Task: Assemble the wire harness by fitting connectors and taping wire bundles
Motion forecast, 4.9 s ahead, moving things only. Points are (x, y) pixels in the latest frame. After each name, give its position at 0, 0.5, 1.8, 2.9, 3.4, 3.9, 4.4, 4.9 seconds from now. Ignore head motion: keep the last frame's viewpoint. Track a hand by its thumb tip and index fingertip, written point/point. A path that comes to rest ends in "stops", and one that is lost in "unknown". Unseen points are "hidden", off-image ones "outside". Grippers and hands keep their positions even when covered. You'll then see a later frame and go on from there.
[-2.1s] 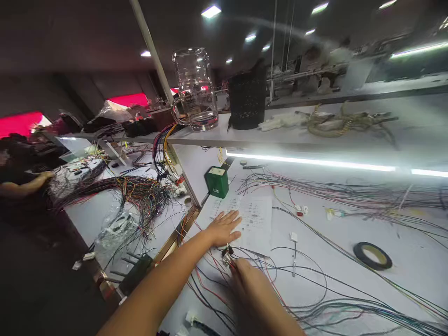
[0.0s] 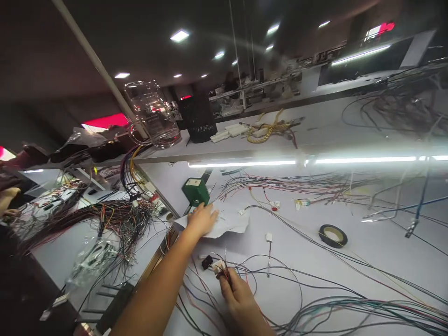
black tape roll: (333, 235) (333, 235) (333, 235) (206, 237) stops
wire harness with connectors: (221, 271) (231, 267) hidden (233, 261) (225, 274) (218, 281) (219, 266) (220, 269)
left hand: (218, 210)/(215, 204) (224, 238)/(225, 228) (325, 241)/(325, 230) (208, 246)/(207, 228) outside/(208, 305) (197, 306)/(202, 283) (215, 258)/(221, 255) (213, 257)/(219, 265)
right hand: (221, 277)/(217, 280) (227, 274)/(225, 273) unknown

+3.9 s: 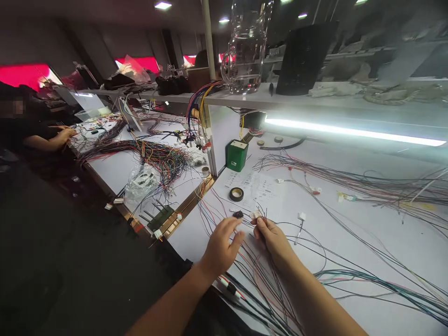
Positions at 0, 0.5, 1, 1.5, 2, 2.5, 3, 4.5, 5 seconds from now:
wire harness with connectors: (258, 224) (256, 215) (255, 217) (255, 219) (254, 222) (256, 222) (251, 223) stops
left hand: (241, 233)/(243, 221) (254, 208)/(257, 208) (252, 207)/(254, 215) (252, 207)/(252, 216) (256, 212)/(257, 220) (254, 206)/(254, 217) stops
right hand: (258, 218)/(252, 224) (257, 214)/(255, 230) (259, 214)/(257, 224) (262, 214)/(256, 214) (258, 223)/(251, 212) (262, 216)/(262, 222) (256, 227)/(255, 230) stops

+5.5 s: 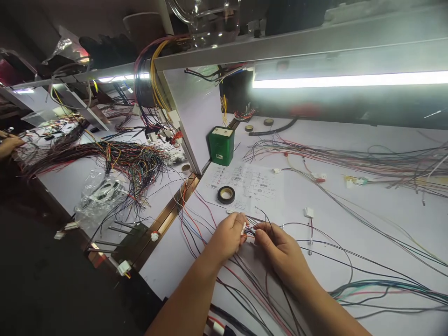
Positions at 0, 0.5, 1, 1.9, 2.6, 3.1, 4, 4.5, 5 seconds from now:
right hand: (258, 230)/(254, 233) (260, 228)/(257, 231) (255, 240)/(258, 248) (253, 244)/(260, 253) (251, 242)/(253, 249) (250, 239)/(248, 243) (263, 230)/(260, 213) (270, 234)/(269, 241) (259, 244)/(260, 253)

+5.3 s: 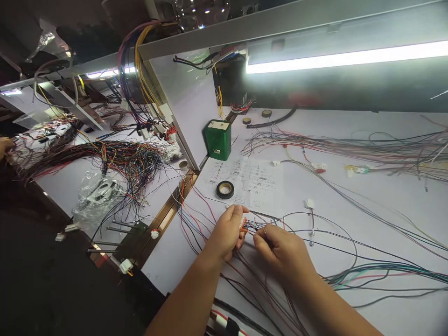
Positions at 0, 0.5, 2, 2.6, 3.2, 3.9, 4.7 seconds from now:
left hand: (240, 205)/(248, 213) (241, 205)/(248, 212) (244, 209)/(249, 216) (245, 208)/(250, 218) (260, 222)/(259, 216) (246, 206)/(250, 210) (251, 211)/(254, 216)
right hand: (259, 236)/(260, 246) (256, 238)/(260, 251) (252, 240)/(255, 251) (263, 232)/(254, 234) (262, 224)/(252, 207) (262, 237)/(247, 225) (262, 221)/(260, 228)

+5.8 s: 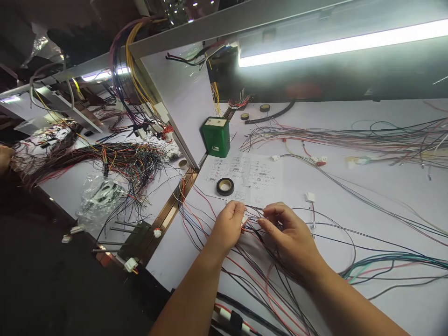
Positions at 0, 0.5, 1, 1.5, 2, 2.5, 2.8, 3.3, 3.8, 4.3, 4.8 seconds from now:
right hand: (261, 220)/(264, 216) (257, 226)/(254, 228) (262, 236)/(263, 240) (262, 235)/(263, 241) (258, 235)/(259, 239) (256, 235)/(257, 238) stops

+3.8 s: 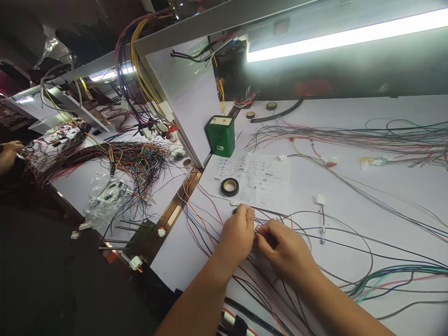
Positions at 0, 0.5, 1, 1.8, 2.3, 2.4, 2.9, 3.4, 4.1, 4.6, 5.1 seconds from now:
wire harness with connectors: (255, 235) (255, 235) (255, 235) (254, 231) (274, 237) (281, 245) (320, 308) (307, 315) (300, 320) (302, 318) (307, 317)
left hand: (250, 210)/(253, 218) (250, 210)/(253, 218) (250, 210)/(253, 218) (260, 214)/(262, 219) (263, 217)/(259, 211) (265, 223)/(259, 219) (245, 247)/(246, 227) (233, 276)/(234, 268) (222, 250)/(228, 252) stops
right hand: (262, 237)/(262, 240) (262, 236)/(261, 240) (262, 237)/(261, 240) (263, 229)/(261, 231) (287, 214)/(283, 223) (310, 215)/(301, 220) (357, 237)/(334, 232) (326, 263)/(308, 261) outside outside (425, 320)/(402, 307)

